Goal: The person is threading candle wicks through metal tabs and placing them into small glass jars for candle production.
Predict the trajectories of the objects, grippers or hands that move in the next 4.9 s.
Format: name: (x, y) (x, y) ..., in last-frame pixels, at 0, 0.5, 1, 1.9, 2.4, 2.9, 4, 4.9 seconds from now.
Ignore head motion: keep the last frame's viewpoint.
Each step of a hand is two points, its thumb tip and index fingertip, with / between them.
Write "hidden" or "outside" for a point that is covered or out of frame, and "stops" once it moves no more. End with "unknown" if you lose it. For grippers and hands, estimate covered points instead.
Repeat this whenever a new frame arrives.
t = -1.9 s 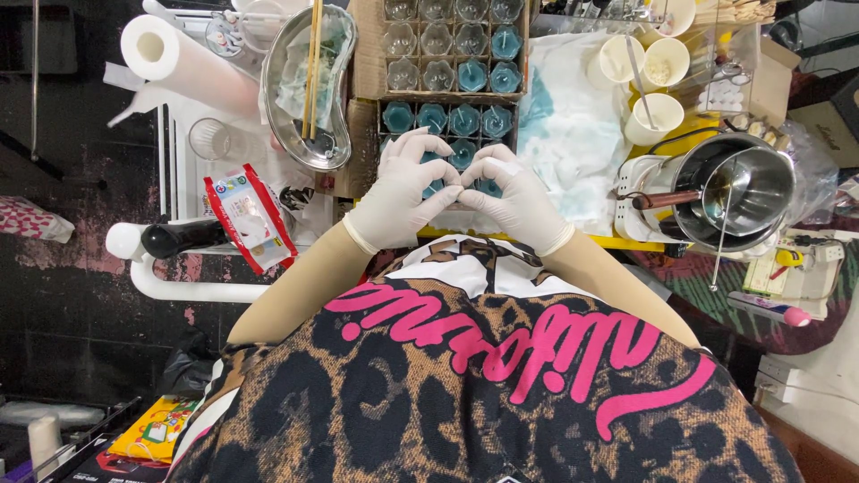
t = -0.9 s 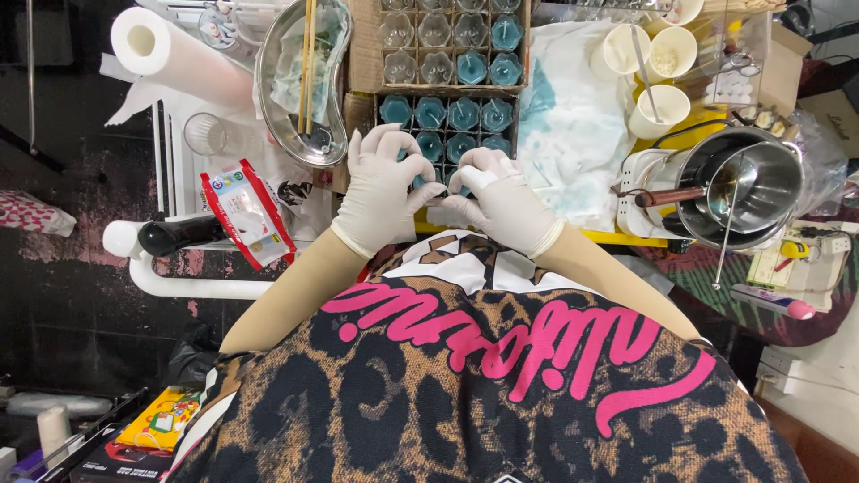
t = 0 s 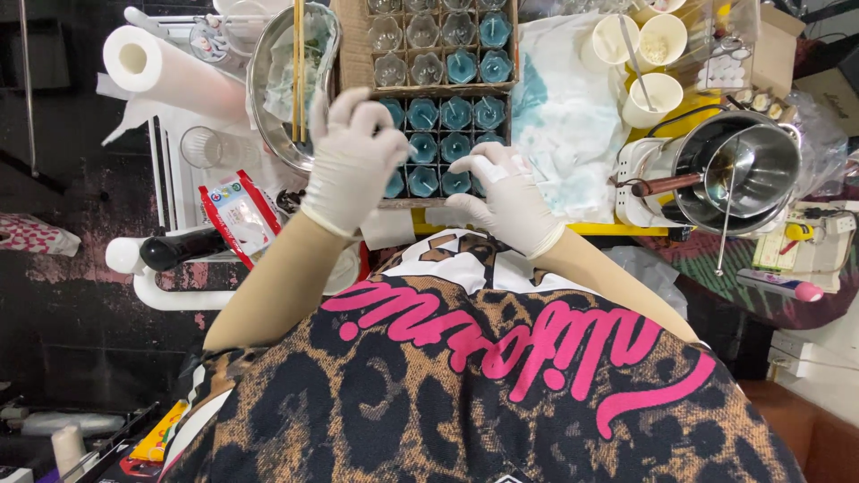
candle wick with metal tab: (413, 160) (383, 113) (381, 111) (374, 109) (388, 116) stops
left hand: (404, 156)/(400, 156) (381, 116)/(376, 115) (375, 116)/(371, 117) (366, 114)/(361, 106) (277, 118)/(271, 114) (294, 122)/(281, 106) (274, 89)/(267, 87) (456, 186)/(445, 183)
right hand: (451, 203)/(456, 170) (482, 203)/(489, 180) (481, 203)/(490, 182) (479, 204)/(485, 183) (474, 208)/(482, 188) (474, 209)/(482, 189) (477, 206)/(483, 191) (472, 190)/(476, 175)

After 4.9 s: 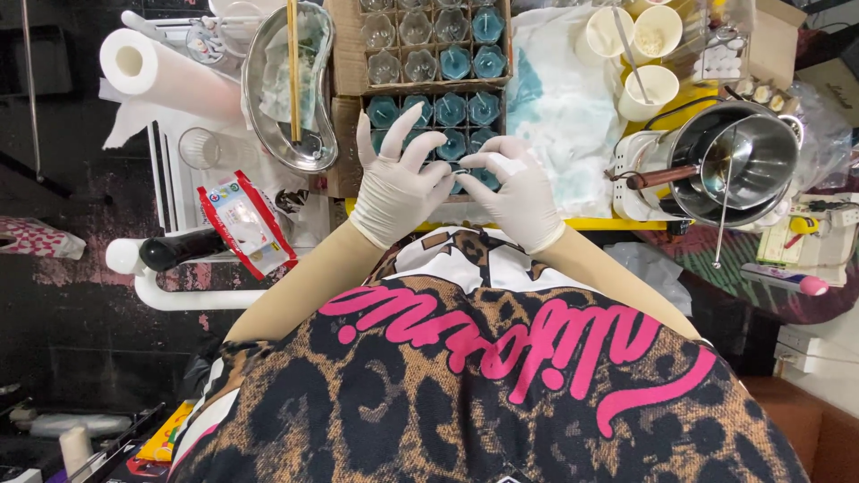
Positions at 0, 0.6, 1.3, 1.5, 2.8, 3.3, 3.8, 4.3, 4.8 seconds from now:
candle wick with metal tab: (458, 170) (452, 170) (446, 176) (441, 179) (378, 142) (377, 142) (379, 141) (378, 149) (378, 149)
left hand: (447, 177)/(436, 175) (447, 171)/(438, 172) (435, 177)/(428, 176) (424, 181)/(419, 181) (369, 143)/(363, 147) (375, 153)/(370, 149) (373, 146)/(370, 152) (320, 110)/(312, 109) (298, 88)/(272, 80)
right hand: (462, 182)/(466, 167) (464, 186)/(459, 170) (461, 188)/(455, 174) (458, 191)/(455, 176) (478, 193)/(481, 176) stops

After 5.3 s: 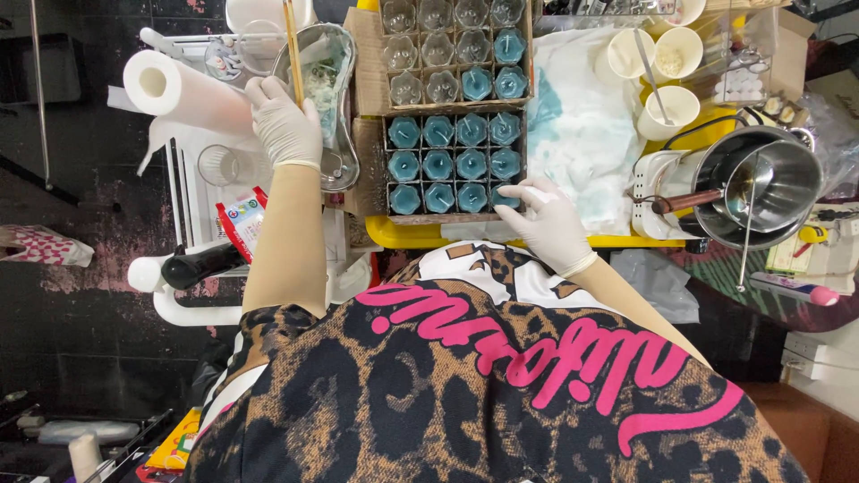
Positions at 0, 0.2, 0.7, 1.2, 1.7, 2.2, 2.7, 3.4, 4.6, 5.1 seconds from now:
candle wick with metal tab: hidden hidden hidden hidden hidden hidden (368, 109) (529, 208) (793, 215) (790, 209)
pair of wooden chopsticks: (297, 74) (296, 73) (288, 21) (295, 23) (312, 78) (320, 71) stops
left hand: (310, 101)/(279, 86) (314, 99)/(285, 83) (323, 77)/(322, 68) (319, 86)/(317, 69) (329, 76)/(325, 75) (327, 66)/(319, 66) (360, 113)/(359, 111) (515, 211)/(519, 207) (769, 214)/(776, 215) (765, 209)/(771, 208)
right hand: (501, 211)/(503, 194) (502, 211)/(503, 195) (505, 209)/(507, 194) (507, 209)/(508, 194) (508, 208)/(508, 194) (509, 208)/(509, 195) (503, 205)/(500, 190) (536, 221)/(530, 215) (792, 221)/(789, 220) (802, 214)/(790, 215)

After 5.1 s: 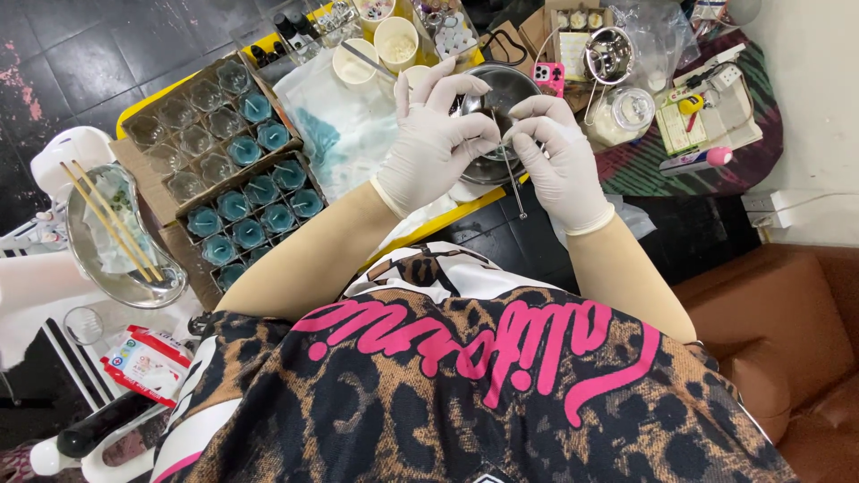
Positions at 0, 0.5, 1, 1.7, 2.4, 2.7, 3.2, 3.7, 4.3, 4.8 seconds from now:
candle wick with metal tab: (505, 138) (468, 145) (456, 174) (452, 171) (454, 170) (453, 168) (452, 167) (454, 168) (457, 170) (459, 174)
small steel melting pot with wooden handle: (499, 110) (499, 110) (491, 128) (494, 132) (495, 129) (493, 126) (493, 126) (498, 129) (498, 114) (498, 114)
left hand: (491, 147)/(489, 146) (462, 157)/(459, 154) (448, 181)/(448, 177) (440, 185)/(441, 180) (443, 187)/(444, 180) (443, 185)/(444, 179) (443, 179)/(446, 169) (447, 179)/(447, 170) (448, 179)/(450, 170) (450, 184)/(449, 177)
right hand: (511, 140)/(510, 142) (512, 133)/(516, 116) (512, 139)/(551, 105) (521, 138)/(574, 78) (533, 145)/(577, 78) (556, 118)/(578, 73) (521, 185)/(515, 128) (528, 210)/(533, 147) (649, 165)/(567, 128) (597, 143)/(560, 135)

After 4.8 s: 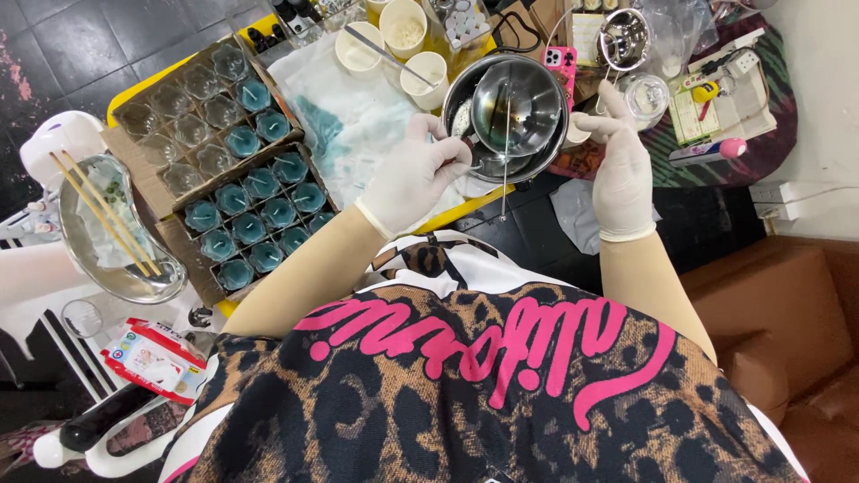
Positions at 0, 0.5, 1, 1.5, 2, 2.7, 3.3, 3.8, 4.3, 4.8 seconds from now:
candle wick with metal tab: (472, 162) (469, 165) (445, 194) (353, 226) (271, 256) (248, 266) (251, 260) stops
left hand: (464, 172)/(463, 165) (456, 173)/(454, 166) (435, 201)/(434, 194) (345, 239)/(333, 230) (263, 268)/(250, 263) (250, 271)/(245, 276) (252, 264)/(248, 269) (245, 261)/(239, 267) (250, 258)/(247, 265) (246, 256)/(244, 260)
right hand: (620, 133)/(579, 123) (565, 160)/(570, 130) (499, 208)/(507, 167) (367, 239)/(359, 218) (297, 263)/(286, 244) (325, 236)/(310, 214) (329, 245)/(315, 222) (332, 246)/(319, 221) (336, 244)/(325, 220) (339, 244)/(328, 220)

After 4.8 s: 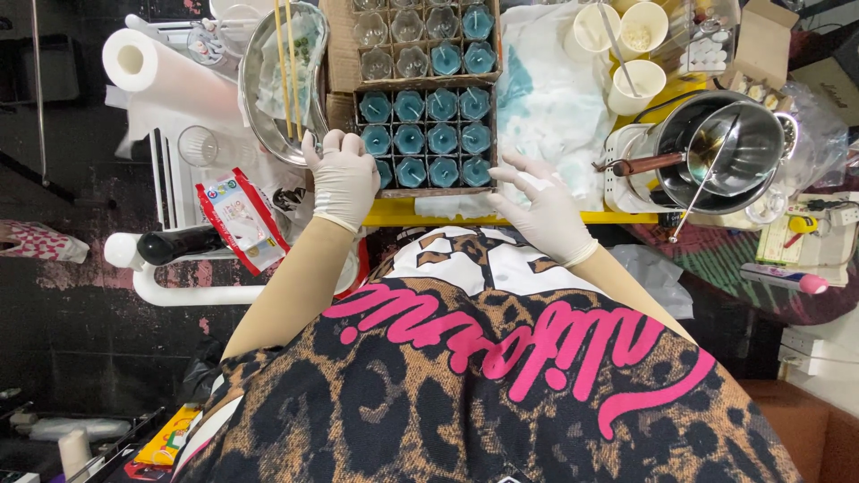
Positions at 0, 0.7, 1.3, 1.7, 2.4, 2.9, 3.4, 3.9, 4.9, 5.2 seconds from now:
white folded wipe: (450, 205) (450, 205) (450, 205) (450, 205) (450, 205) (450, 205) (450, 205) (440, 193) (473, 193) (465, 213)
left hand: (370, 169)/(366, 172) (376, 181)/(371, 181) (378, 178)/(374, 183) (374, 180)/(376, 181) (389, 177)/(385, 160) (409, 223)/(425, 215) (416, 202)/(409, 207) (417, 184)/(424, 184) (475, 197)/(473, 190) (455, 210)/(471, 202)
right hand: (495, 202)/(495, 176) (496, 202)/(496, 176) (497, 203)/(497, 177) (499, 201)/(501, 176) (491, 230)/(489, 219) (488, 212)/(480, 203) (504, 216)/(501, 205) (512, 222)/(515, 186) (511, 201)/(508, 200) (492, 207)/(490, 207)

